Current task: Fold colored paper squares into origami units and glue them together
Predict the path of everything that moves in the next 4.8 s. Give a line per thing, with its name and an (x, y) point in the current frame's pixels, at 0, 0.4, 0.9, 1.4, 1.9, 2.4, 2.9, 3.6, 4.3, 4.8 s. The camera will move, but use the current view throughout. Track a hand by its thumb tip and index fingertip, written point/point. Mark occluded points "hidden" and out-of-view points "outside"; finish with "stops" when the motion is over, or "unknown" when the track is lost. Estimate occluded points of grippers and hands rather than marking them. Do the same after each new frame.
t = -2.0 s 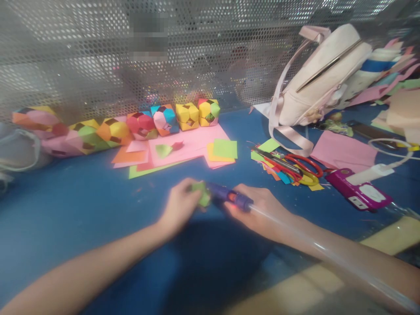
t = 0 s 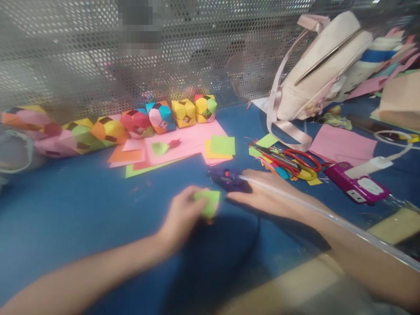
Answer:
folded green origami unit: (209, 203) (214, 212) (219, 221) (219, 222) (221, 226) (221, 223) (222, 221) (220, 217) (214, 208) (213, 215)
left hand: (211, 198)/(208, 199) (216, 205)/(214, 208) (217, 210)/(217, 214) (215, 206)/(217, 216) (215, 212)/(218, 220) (216, 212)/(216, 214) (218, 214)/(219, 217) (214, 209)/(215, 217) (211, 204)/(205, 211) (215, 209)/(215, 206)
right hand: (235, 196)/(247, 192) (229, 213)/(231, 213) (226, 209)/(230, 219) (225, 211)/(223, 217) (225, 211)/(229, 218) (227, 211)/(223, 205) (229, 210)/(231, 221) (224, 211)/(222, 214) (222, 208)/(224, 210) (223, 207)/(223, 216)

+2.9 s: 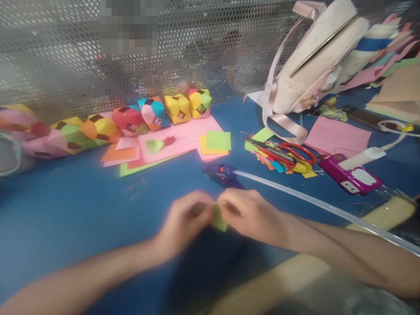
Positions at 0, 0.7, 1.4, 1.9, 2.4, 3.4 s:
folded green origami unit: (219, 217) (217, 212) (211, 204) (210, 211) (209, 207) (177, 145)
left hand: (213, 210)/(214, 213) (210, 205)/(211, 214) (206, 201)/(200, 207) (211, 205)/(211, 203) (206, 198)/(208, 200) (174, 143)/(176, 143)
right hand: (224, 206)/(226, 216) (219, 207)/(217, 210) (217, 204)/(219, 206) (218, 203)/(219, 212) (221, 203)/(225, 211) (237, 228)/(247, 229)

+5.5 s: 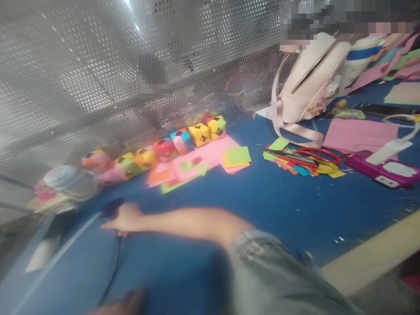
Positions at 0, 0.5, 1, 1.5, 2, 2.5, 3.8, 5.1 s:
right hand: (97, 232)/(117, 233) (127, 228)/(137, 227) (236, 184)/(237, 188) (240, 186)/(239, 190) (239, 185)/(239, 190) (241, 190)/(242, 195) (298, 144)/(306, 151) (249, 160)/(245, 152)

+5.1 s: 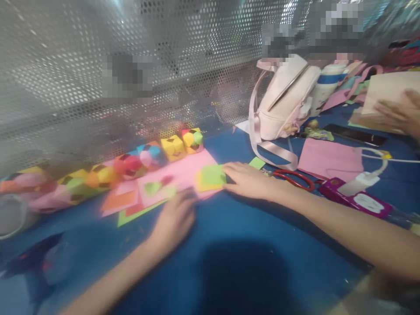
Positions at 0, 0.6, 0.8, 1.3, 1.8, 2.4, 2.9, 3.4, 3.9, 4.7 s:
folded green origami unit: (152, 188) (152, 188) (157, 197) (163, 197) (168, 196) stops
green paper square: (213, 176) (211, 196) (215, 198) (215, 198) (210, 198) (217, 224) (219, 222) (219, 222) (218, 220) (209, 206)
yellow paper square: (201, 184) (197, 200) (199, 202) (199, 202) (199, 200) (208, 220) (219, 242) (224, 241) (224, 237) hidden
folded red origami unit: (166, 180) (166, 180) (166, 180) (178, 181) (182, 178) stops
left hand: (191, 211)/(199, 203) (172, 197)/(173, 197) (156, 187)/(155, 183) (157, 194)/(160, 188) (161, 190)/(163, 187) (202, 232)/(206, 217) (204, 232)/(210, 220) (211, 252)/(211, 228) (209, 244)/(211, 224) (197, 216)/(200, 207)
right hand: (223, 186)/(221, 174) (209, 195)/(206, 190) (190, 179)/(187, 180) (181, 182)/(183, 186) (209, 197)/(205, 191) (220, 216)/(211, 203) (217, 197)/(221, 201) (213, 193)/(219, 195) (216, 189)/(218, 191) (215, 207)/(207, 190)

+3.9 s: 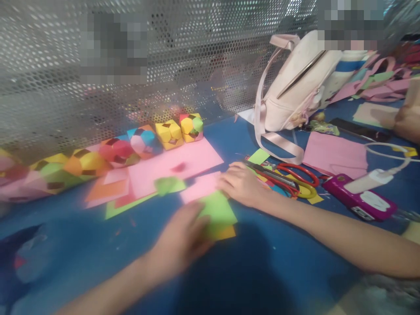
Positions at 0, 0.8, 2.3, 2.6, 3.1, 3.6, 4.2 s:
green paper square: (217, 213) (207, 198) (204, 215) (204, 223) (202, 205) (212, 225) (205, 233)
yellow paper square: (224, 232) hidden (204, 198) stops
stack of small pink paper squares: (200, 188) (223, 190) stops
left hand: (207, 238)/(210, 218) (195, 209)/(198, 200) (187, 209)/(190, 206) (185, 209)/(192, 208) (194, 217)/(194, 210) (190, 221)/(194, 223) (184, 221)/(190, 227)
right hand: (216, 181)/(218, 183) (215, 201)/(207, 182) (217, 205)/(210, 206) (215, 210)/(211, 215) (216, 206)/(211, 193) (218, 210)/(209, 204) (214, 232)/(215, 235)

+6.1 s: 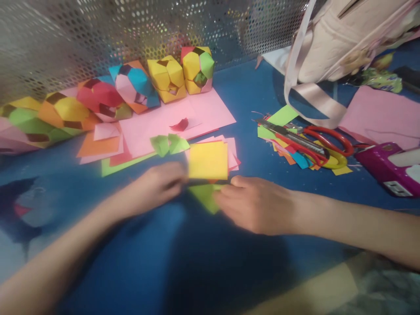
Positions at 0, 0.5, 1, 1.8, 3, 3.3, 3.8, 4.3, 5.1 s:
green paper square: (207, 196) (213, 190) (217, 190) (220, 191) (218, 194) (209, 181) (213, 184) (219, 190) (220, 198)
left hand: (180, 181)/(185, 189) (211, 212)/(217, 206) (211, 214)/(215, 209) (211, 212)/(220, 206) (195, 192)/(202, 196) (194, 191)/(198, 192) (200, 181)/(200, 180) (198, 189)/(203, 192) (199, 197)/(214, 192)
right hand: (223, 211)/(229, 209) (231, 216)/(222, 211) (236, 219)/(222, 211) (250, 200)/(245, 203) (240, 167)/(233, 171) (225, 179)/(219, 167) (227, 178)/(215, 174) (228, 183)/(212, 178) (225, 187)/(221, 192)

